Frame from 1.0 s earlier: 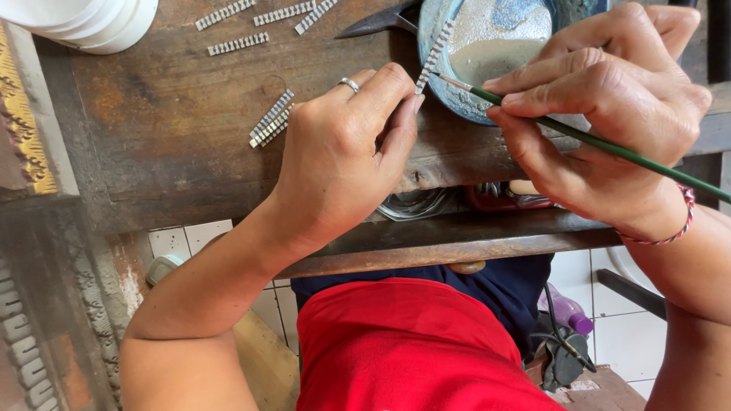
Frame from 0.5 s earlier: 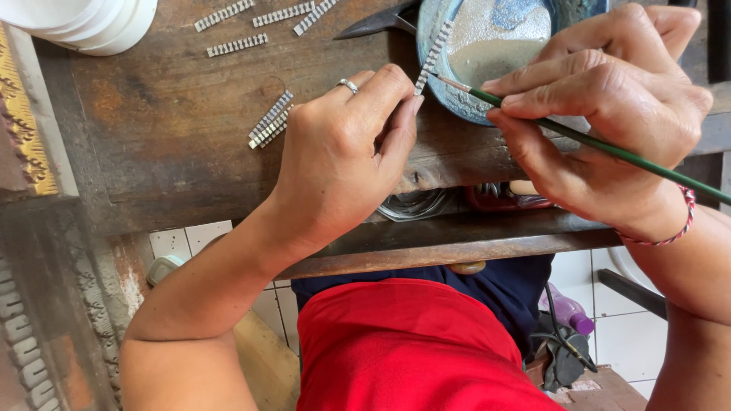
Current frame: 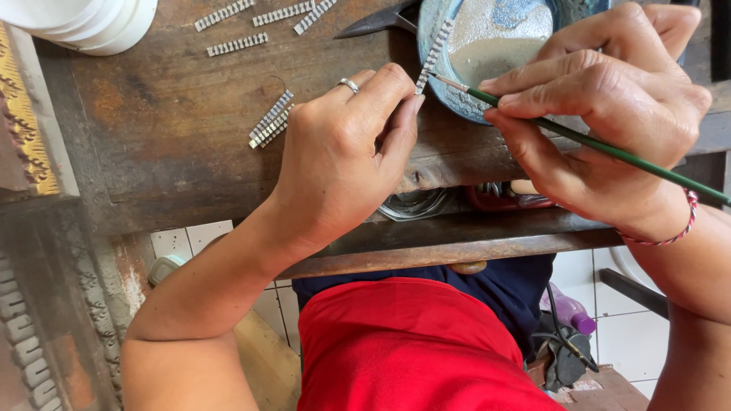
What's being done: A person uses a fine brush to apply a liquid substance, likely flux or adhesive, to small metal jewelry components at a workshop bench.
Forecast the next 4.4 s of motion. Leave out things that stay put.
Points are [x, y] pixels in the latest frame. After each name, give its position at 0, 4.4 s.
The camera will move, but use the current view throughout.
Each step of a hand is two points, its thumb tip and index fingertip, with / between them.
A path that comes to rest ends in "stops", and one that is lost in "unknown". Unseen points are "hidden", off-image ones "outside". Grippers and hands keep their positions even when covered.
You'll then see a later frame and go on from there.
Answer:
green-handled fine brush: [583, 139] outside
right hand: [491, 94]/[508, 106] outside

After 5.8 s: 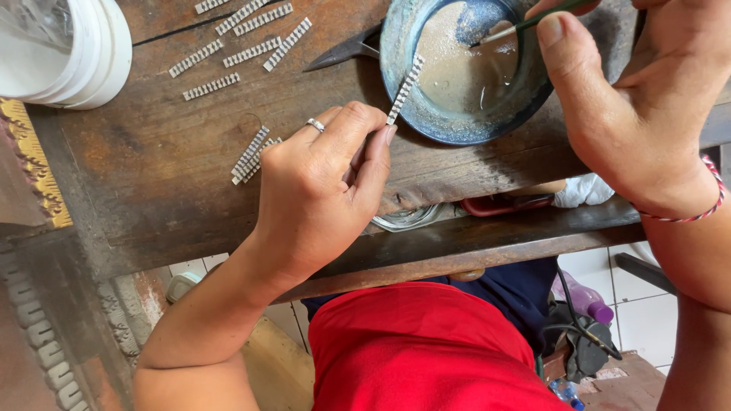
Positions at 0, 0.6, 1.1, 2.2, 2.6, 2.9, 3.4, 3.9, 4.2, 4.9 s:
green-handled fine brush: [571, 6] [594, 106] [599, 107] [587, 124] [585, 124] [584, 124] [583, 125] [604, 100] [597, 117] [592, 121]
right hand: [555, 3]/[568, 4] [506, 84]/[535, 98] [503, 83]/[528, 96] [484, 92]/[498, 108] [485, 89]/[497, 109] [487, 88]/[499, 110] [490, 91]/[499, 110] [513, 74]/[536, 85] [503, 88]/[515, 107] [489, 90]/[500, 107]

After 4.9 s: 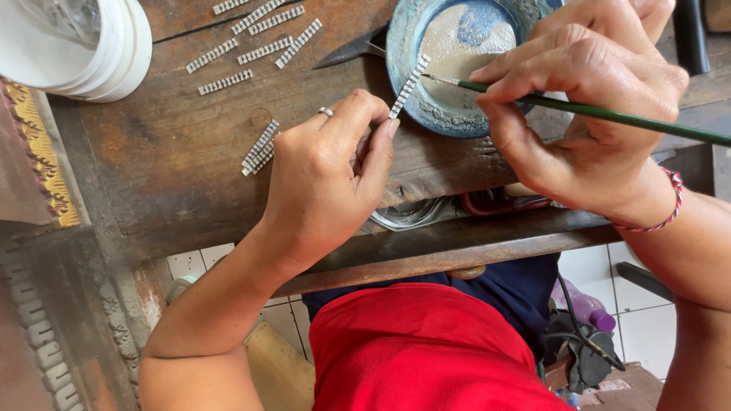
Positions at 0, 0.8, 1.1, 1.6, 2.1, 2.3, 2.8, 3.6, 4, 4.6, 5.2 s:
green-handled fine brush: [583, 108] [583, 110] [582, 110] [582, 112] [585, 106] [585, 107] [585, 105] [612, 80] [649, 13] outside outside
right hand: [486, 80]/[497, 97] [488, 78]/[499, 98] [487, 77]/[498, 97] [486, 80]/[499, 100] [494, 73]/[504, 94] [489, 75]/[500, 95] [491, 70]/[501, 90] [516, 60]/[557, 42] [558, 18]/outside [547, 16]/outside [531, 28]/outside

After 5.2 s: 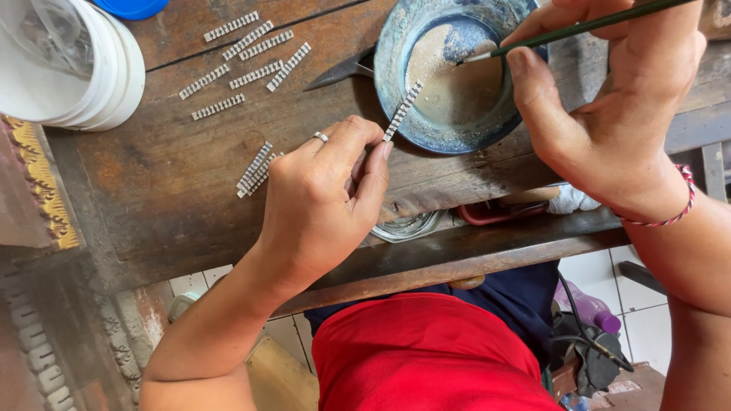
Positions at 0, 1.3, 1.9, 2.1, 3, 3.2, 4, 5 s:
green-handled fine brush: [611, 19] [590, 72] [594, 77] [604, 72] [588, 118] [590, 118] [585, 136] [576, 139]
small segmented silver strip: [402, 111] [401, 109] [401, 110] [402, 108] [390, 99] [395, 104] [402, 111] [401, 112]
right hand: [513, 47]/[578, 2] [492, 71]/[522, 77] [492, 73]/[521, 80] [505, 67]/[534, 71] [492, 85]/[527, 104] [498, 87]/[528, 104] [491, 104]/[516, 120] [481, 102]/[499, 119]

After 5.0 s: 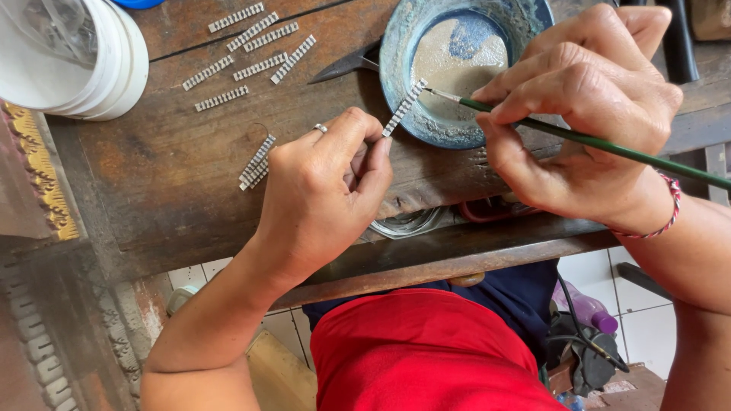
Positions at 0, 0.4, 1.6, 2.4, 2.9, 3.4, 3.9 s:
green-handled fine brush: [580, 137] [579, 136] [601, 17] [608, 28] [606, 86] [602, 86] [619, 67]
right hand: [485, 99]/[503, 116] [484, 98]/[503, 114] [559, 14]/[564, 18] [537, 47]/[538, 49] [512, 85]/[555, 72] [502, 86]/[535, 83] [534, 67]/[596, 45]

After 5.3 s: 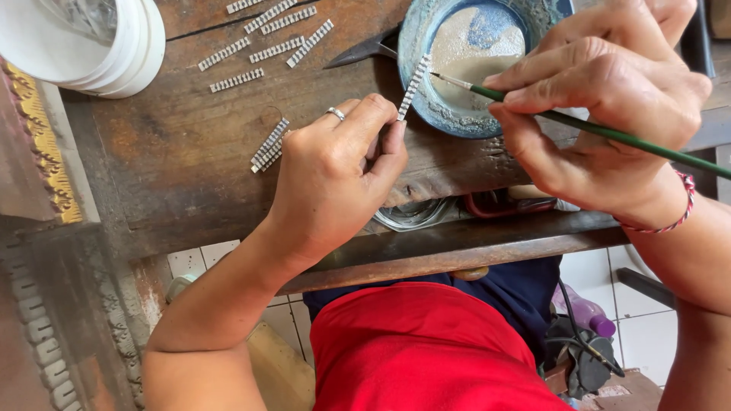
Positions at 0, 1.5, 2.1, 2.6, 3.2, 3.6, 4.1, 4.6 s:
green-handled fine brush: [587, 126] [579, 123] [573, 122] stops
right hand: [502, 94]/[514, 106] [495, 81]/[506, 101] stops

